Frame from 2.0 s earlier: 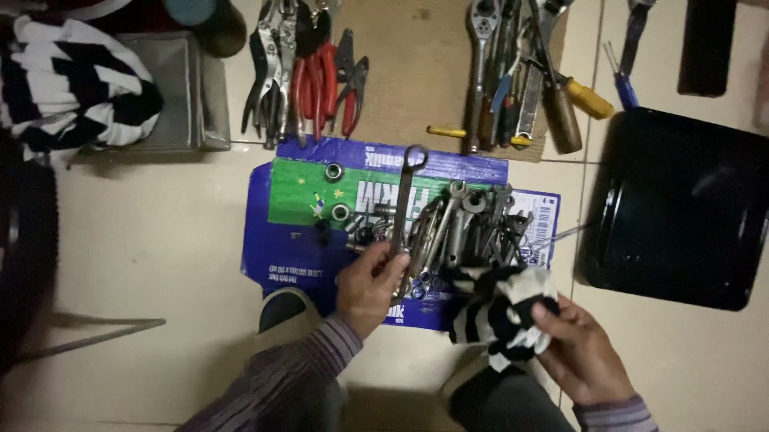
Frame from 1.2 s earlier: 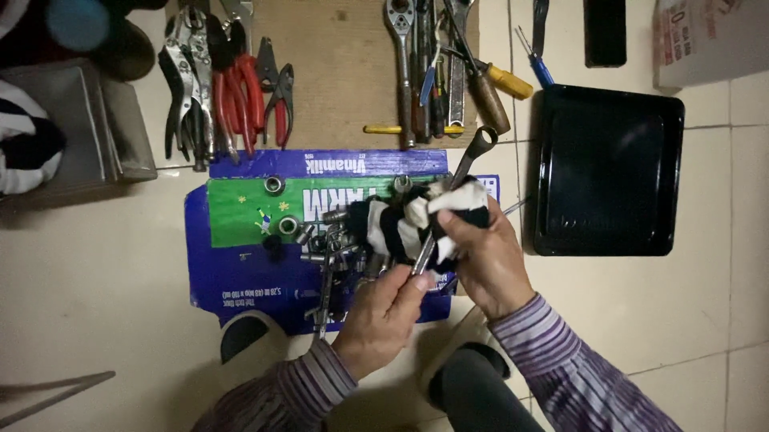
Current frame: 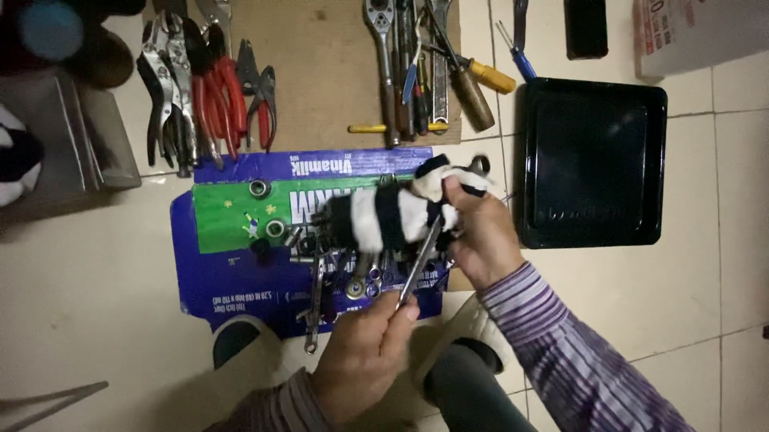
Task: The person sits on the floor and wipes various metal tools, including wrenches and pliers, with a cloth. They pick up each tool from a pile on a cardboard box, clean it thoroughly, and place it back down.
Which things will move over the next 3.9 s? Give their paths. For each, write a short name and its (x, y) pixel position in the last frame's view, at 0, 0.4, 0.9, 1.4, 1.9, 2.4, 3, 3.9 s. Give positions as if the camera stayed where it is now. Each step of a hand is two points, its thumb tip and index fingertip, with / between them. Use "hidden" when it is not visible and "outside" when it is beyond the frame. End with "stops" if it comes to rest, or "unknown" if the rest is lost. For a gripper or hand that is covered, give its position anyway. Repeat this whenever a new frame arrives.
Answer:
long double-ended ring wrench: (427, 252) (426, 222) (426, 219) (418, 251) (408, 254) (389, 259) (400, 277) (393, 297)
black and white striped rag: (402, 212) (387, 238) (407, 236) (459, 201) (422, 214) (397, 289) (439, 210) (449, 228)
left hand: (412, 312)/(419, 315) (387, 287)/(392, 263) (398, 269)/(416, 283) (379, 285)/(403, 285) (368, 288)/(396, 301) (349, 295)/(365, 301) (361, 314)/(362, 331) (364, 325)/(365, 343)
right hand: (448, 181)/(443, 172) (408, 221)/(416, 236) (410, 227)/(413, 237) (471, 174)/(456, 166) (449, 187)/(440, 181) (391, 263)/(382, 266) (436, 220)/(441, 186) (450, 225)/(442, 217)

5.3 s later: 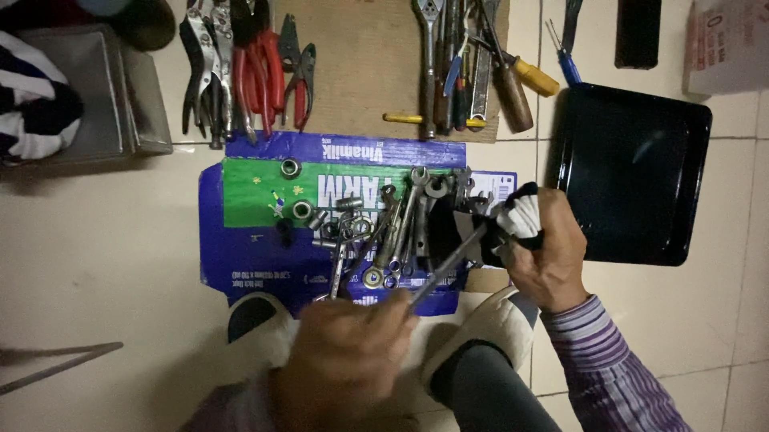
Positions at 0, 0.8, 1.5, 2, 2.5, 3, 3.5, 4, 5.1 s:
long double-ended ring wrench: (433, 282) (423, 301) (437, 257) (441, 252) (470, 206) (400, 290) (389, 331) outside outside
black and white striped rag: (495, 228) (466, 226) (476, 218) (452, 223) (446, 245) (420, 280) (469, 250) outside outside
left hand: (414, 355)/(421, 350) (415, 335)/(400, 336) (414, 289)/(416, 309) (416, 274)/(423, 303) (411, 277)/(403, 243) (395, 299)/(365, 320) (384, 356)/(361, 367) outside outside
right hand: (507, 223)/(516, 212) (481, 240)/(491, 218) (534, 187)/(508, 177) (492, 201)/(481, 190) (455, 220)/(440, 212) (426, 296)/(430, 296) (438, 315)/(426, 300) outside/(708, 383) outside

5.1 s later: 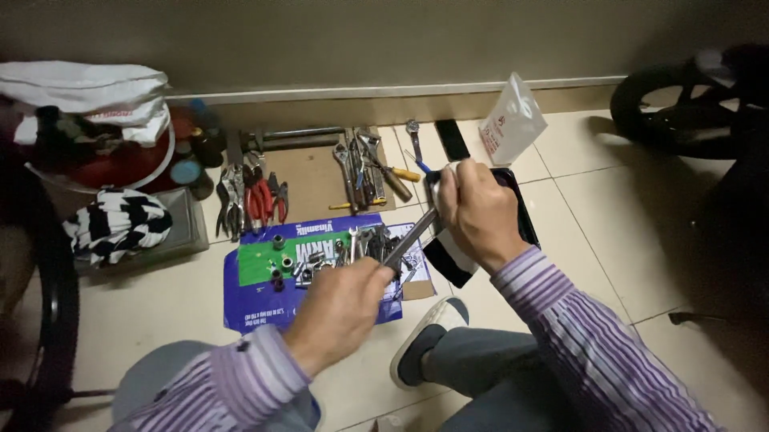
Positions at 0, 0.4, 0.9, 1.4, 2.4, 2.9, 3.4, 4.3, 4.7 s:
long double-ended ring wrench: (396, 254) (387, 231) (377, 224) (390, 223) (390, 228) (400, 224) (414, 217) (426, 211) (403, 197)
black and white striped rag: (449, 234) (463, 196) (453, 174) (456, 176) (432, 147) (447, 151) (485, 120) (475, 155) (484, 164)
left hand: (386, 274)/(380, 295) (397, 246)/(399, 220) (368, 242)/(383, 221) (383, 236)/(385, 217) (390, 205)/(418, 222) (394, 215)/(419, 233) (402, 228)/(422, 249) (417, 210)/(440, 235) (393, 198)/(418, 224)
right hand: (442, 173)/(455, 187) (468, 133)/(463, 143) (455, 141)/(455, 141) (444, 150)/(463, 149) (428, 154)/(436, 144) (437, 135)/(446, 142) (481, 106)/(480, 111) (489, 96)/(484, 128) (500, 124)/(498, 135)

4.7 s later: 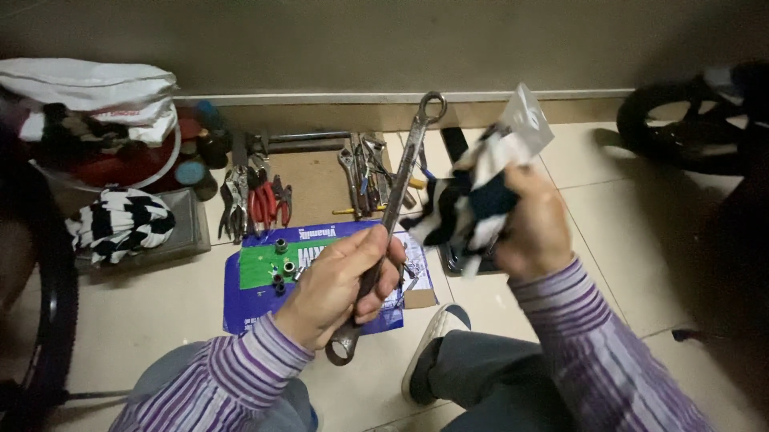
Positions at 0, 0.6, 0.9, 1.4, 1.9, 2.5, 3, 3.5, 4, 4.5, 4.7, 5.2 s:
long double-ended ring wrench: (389, 224) (433, 204) (434, 170) (422, 199) (434, 171) (430, 162) (435, 170) (443, 204) (437, 211) (449, 225) (437, 228) (405, 217)
black and white striped rag: (471, 194) (471, 170) (411, 227) (470, 168) (449, 180) (415, 220) (429, 213) (472, 168) (455, 200) (487, 181) (466, 205) (512, 190)
left hand: (379, 225)/(403, 253) (390, 234)/(413, 257) (365, 208)/(401, 243) (360, 210)/(391, 247) (371, 204)/(396, 240) (371, 202)/(394, 237) (375, 210)/(395, 260) (400, 251)/(412, 293) (413, 255)/(410, 271) (432, 289)/(439, 310) (414, 267)/(436, 273) (392, 259)/(385, 267)
right hand: (488, 155)/(486, 166) (459, 118)/(454, 147) (386, 204)/(397, 205) (462, 126)/(460, 139) (436, 148)/(443, 149) (399, 182)/(410, 180) (408, 186)/(411, 196) (470, 125)/(457, 133) (451, 173)/(448, 173) (492, 133)/(488, 134) (459, 171)/(454, 174) (538, 137)/(517, 144)

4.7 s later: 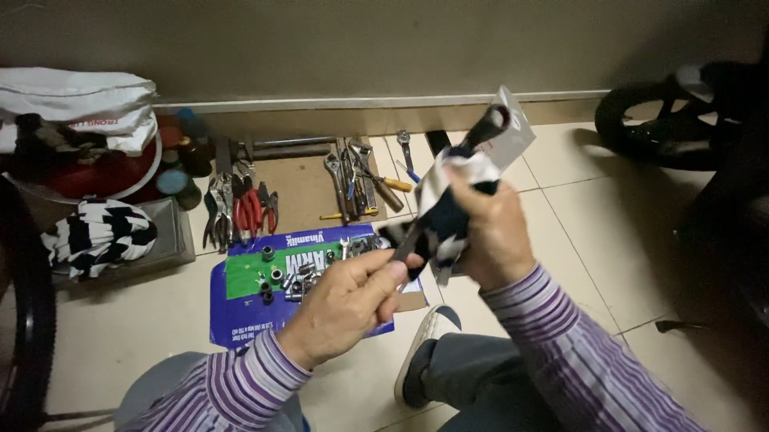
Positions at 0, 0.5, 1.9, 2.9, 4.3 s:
long double-ended ring wrench: (421, 230) (389, 220) (392, 230) (398, 249) (411, 252)
black and white striped rag: (448, 206) (493, 190) (449, 211) (447, 186) (515, 187)
left hand: (399, 269)/(421, 275) (378, 262)/(370, 271) (373, 268)/(368, 247) (394, 268)/(407, 289) (389, 273)/(410, 296)
right hand: (440, 173)/(436, 176) (516, 138)/(495, 145) (476, 151)/(458, 140) (455, 176)/(448, 141) (529, 135)/(511, 133)

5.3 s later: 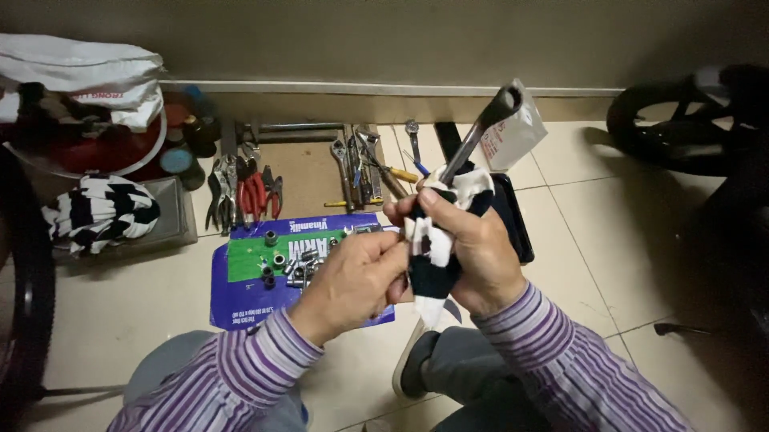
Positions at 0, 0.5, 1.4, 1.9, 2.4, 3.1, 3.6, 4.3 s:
long double-ended ring wrench: (435, 198) (409, 211) (358, 243) (359, 225) (348, 234) (358, 245) (363, 246) (394, 250)
black and white striped rag: (442, 238) (435, 249) (472, 248) (451, 211) (444, 211) (446, 223) (480, 289) (493, 193)
left hand: (416, 244)/(408, 283) (417, 185)/(422, 189) (398, 241)/(381, 255) (387, 209)/(388, 235) (390, 214)/(391, 231) (398, 218)/(398, 241) (402, 234)/(400, 246) (403, 211)/(426, 235)
right hand: (423, 194)/(416, 195) (391, 252)/(395, 241) (453, 230)/(448, 222) (440, 196)/(456, 158) (431, 202)/(440, 191) (426, 232)/(449, 217) (443, 268)/(441, 252) (491, 167)/(498, 160)

